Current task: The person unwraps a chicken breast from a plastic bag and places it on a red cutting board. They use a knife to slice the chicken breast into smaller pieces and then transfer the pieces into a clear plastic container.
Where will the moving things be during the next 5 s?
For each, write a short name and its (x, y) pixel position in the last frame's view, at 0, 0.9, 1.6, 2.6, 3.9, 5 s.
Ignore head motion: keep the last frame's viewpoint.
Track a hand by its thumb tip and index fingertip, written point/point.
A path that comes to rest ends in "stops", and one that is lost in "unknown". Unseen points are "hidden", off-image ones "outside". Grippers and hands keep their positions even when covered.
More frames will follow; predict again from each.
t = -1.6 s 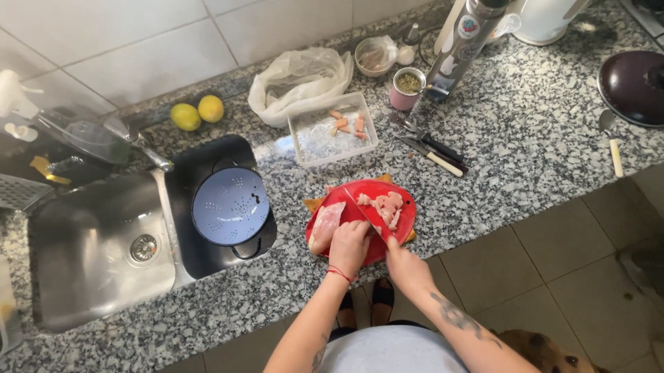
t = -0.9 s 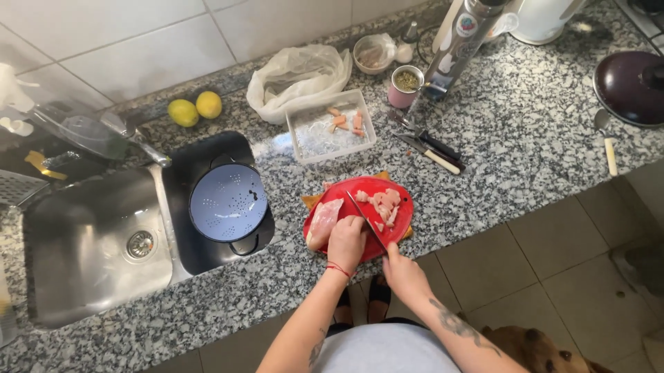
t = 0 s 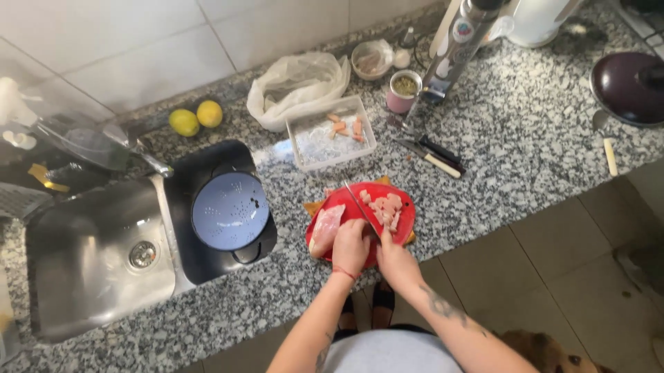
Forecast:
large kitchen knife with black handle: (369, 221) (377, 222) (390, 233) (384, 230) (397, 221) (415, 219)
left hand: (368, 236)/(368, 225) (369, 228)/(366, 217) (371, 227)/(371, 218) (363, 238)/(356, 230) (371, 215)/(370, 200) (392, 234)/(376, 197)
right hand: (379, 248)/(385, 231) (387, 256)/(395, 243) (401, 266)/(409, 257) (394, 261)/(402, 252) (404, 250)/(412, 241) (431, 240)/(423, 218)

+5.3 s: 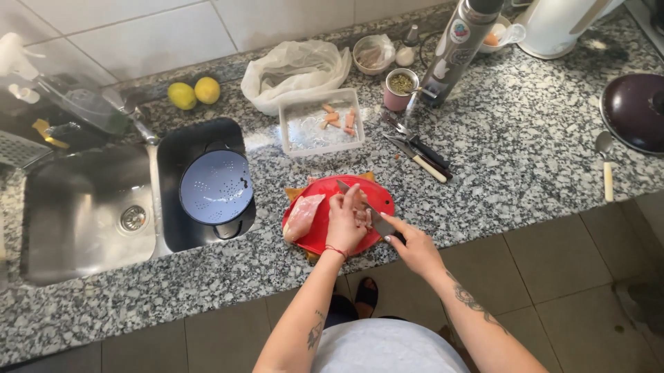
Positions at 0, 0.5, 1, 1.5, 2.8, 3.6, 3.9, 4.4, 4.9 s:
large kitchen knife with black handle: (379, 222) (365, 224) (351, 171) (345, 125) (354, 237) (349, 139) (366, 163) (398, 204) (391, 220)
raw chicken breast: (301, 218) (301, 218) (301, 218) (301, 218) (301, 218) (301, 218) (303, 213) (302, 213) (330, 210)
bunch of diced chicken pieces: (360, 210) (350, 215) (341, 163) (339, 124) stops
bunch of diced chicken pieces: hidden hidden (347, 223) (347, 223) (344, 229) (333, 132) (347, 133) stops
left hand: (367, 220)/(355, 188) (357, 223)/(348, 198) (347, 170)/(336, 143) (315, 143)/(326, 130) (340, 237)/(339, 213) (318, 154)/(324, 127) (306, 206)/(297, 191) (305, 226)/(290, 201) (342, 222)/(328, 201)
right hand: (389, 239)/(382, 215) (376, 242)/(372, 223) (358, 190)/(357, 164) (366, 150)/(353, 134) (368, 264)/(366, 237) (368, 168)/(350, 149) (388, 199)/(371, 180) (417, 244)/(408, 219) (401, 255)/(402, 233)

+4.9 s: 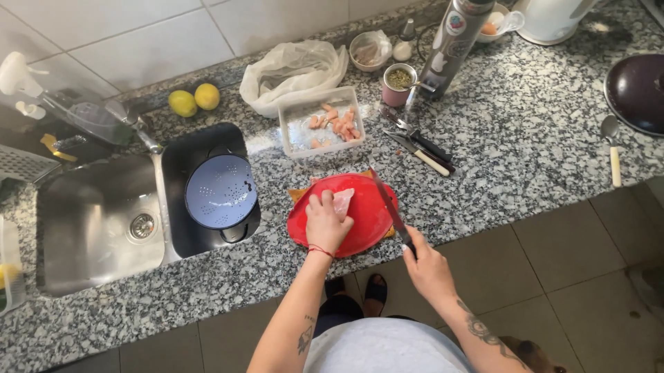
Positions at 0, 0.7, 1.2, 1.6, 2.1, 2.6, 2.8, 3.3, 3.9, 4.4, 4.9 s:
large kitchen knife with black handle: (395, 216) (362, 211) (349, 205) (353, 211) (363, 197) (409, 212) (396, 218) (370, 221) (366, 217) (369, 225) (370, 224)
raw chicken breast: (334, 208) (329, 206) (324, 206) (314, 206) (300, 216) (300, 216) (306, 218) (345, 215) (346, 209) stops
left hand: (346, 220)/(331, 200) (347, 210)/(344, 198) (342, 212)/(338, 197) (328, 213)/(327, 198) (328, 186)/(326, 180) (315, 173)/(315, 168) (312, 234)/(309, 217) (354, 231)/(349, 212) (355, 229)/(351, 204) stops
right hand: (406, 250)/(406, 228) (375, 244)/(376, 224) (359, 234)/(365, 222) (365, 246)/(369, 230) (377, 229)/(378, 204) (416, 250)/(422, 231) (403, 254)/(407, 237) (378, 258)/(383, 245) (369, 247)/(377, 242) (375, 260)/(383, 258) (374, 260)/(382, 261)

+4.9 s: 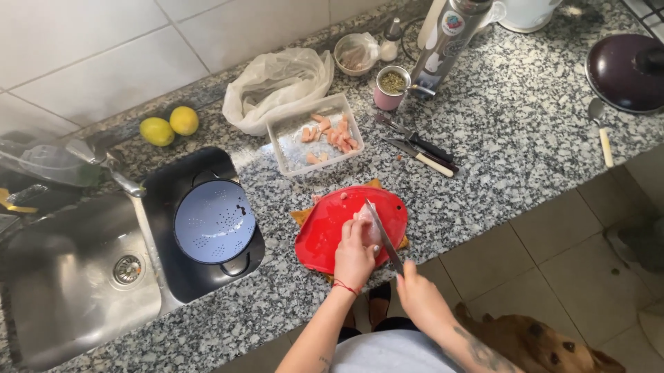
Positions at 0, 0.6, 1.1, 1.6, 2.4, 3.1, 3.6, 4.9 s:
large kitchen knife with black handle: (387, 241) (370, 215) (373, 224) (374, 224) (415, 221) (431, 232) (395, 244) (379, 227)
raw chicken breast: (367, 228) (364, 227) (361, 228) (319, 242) (313, 242) stops
thin strip of raw chicken: hidden hidden hidden hidden (391, 215) (376, 227) (376, 230) (368, 226)
left hand: (375, 247)/(369, 225) (369, 248)/(365, 224) (369, 246)/(359, 223) (326, 259)/(311, 233) (388, 238)/(368, 221) (370, 240)/(368, 228) (372, 231)/(374, 226) (369, 233)/(370, 222)
right hand: (398, 279)/(406, 279) (378, 246)/(384, 240) (384, 262)/(389, 251) (379, 256)/(387, 249) (418, 248)/(412, 248) (437, 268)/(438, 261) (405, 284)/(414, 279) (389, 265)/(396, 251)

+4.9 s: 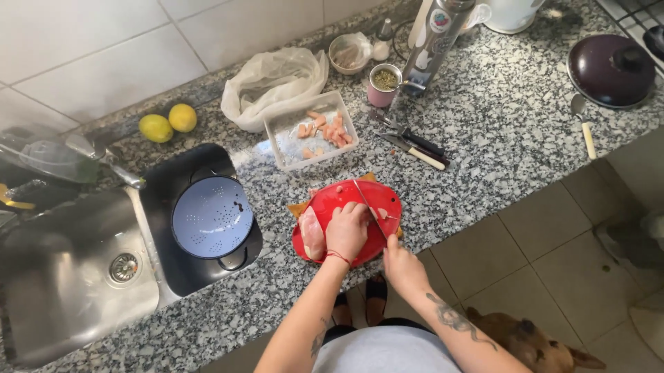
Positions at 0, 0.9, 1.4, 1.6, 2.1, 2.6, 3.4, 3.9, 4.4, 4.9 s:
large kitchen knife with black handle: (375, 217) (376, 225) (373, 216) (368, 218) (365, 219) (359, 211) (372, 211) (364, 217) (369, 208) (355, 204)
thin strip of raw chicken: (364, 214) (360, 218) (360, 220) (358, 220) stops
left hand: (365, 222)/(366, 211) (359, 228)/(358, 218) (360, 225)/(361, 217) (360, 224)/(361, 214) (358, 231)/(358, 220) stops
right hand: (385, 253)/(392, 239) (388, 260)/(394, 247) (385, 247)/(391, 235) (381, 255)/(388, 242) (380, 253)/(387, 239) (366, 239)/(371, 233) (385, 242)/(390, 232) (382, 251)/(386, 241) (380, 240)/(385, 231) (360, 230)/(367, 222)

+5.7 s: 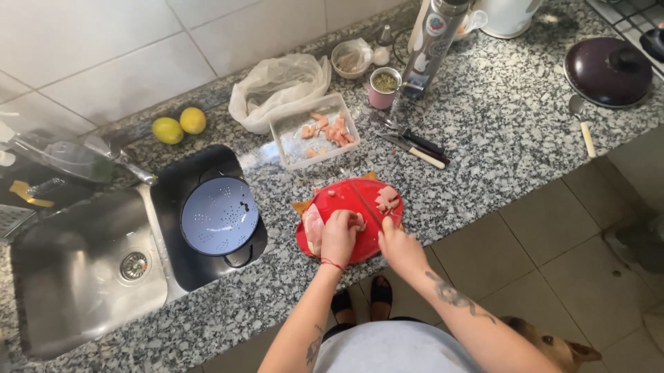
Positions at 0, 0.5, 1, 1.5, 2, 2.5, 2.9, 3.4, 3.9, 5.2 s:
large kitchen knife with black handle: (370, 209) (358, 203) (366, 199) (370, 227) (357, 208) (373, 205) (363, 221) (357, 208) (384, 211) (383, 231)
left hand: (355, 229)/(354, 219) (363, 227)/(363, 217) (358, 226)/(355, 219) (360, 229)/(356, 224) (361, 227)/(359, 220) (356, 218)/(358, 209) (356, 224)/(351, 217) (357, 223)/(351, 216) (345, 206)/(349, 195) (368, 217)/(361, 219)
right hand: (380, 237)/(386, 221) (372, 234)/(375, 222) (376, 225)/(381, 212) (383, 260)/(389, 250) (369, 240)/(372, 229) (382, 236)/(389, 226) (378, 254)/(384, 243) (368, 239)/(373, 230) (398, 244)/(405, 236) (400, 264)/(408, 261)

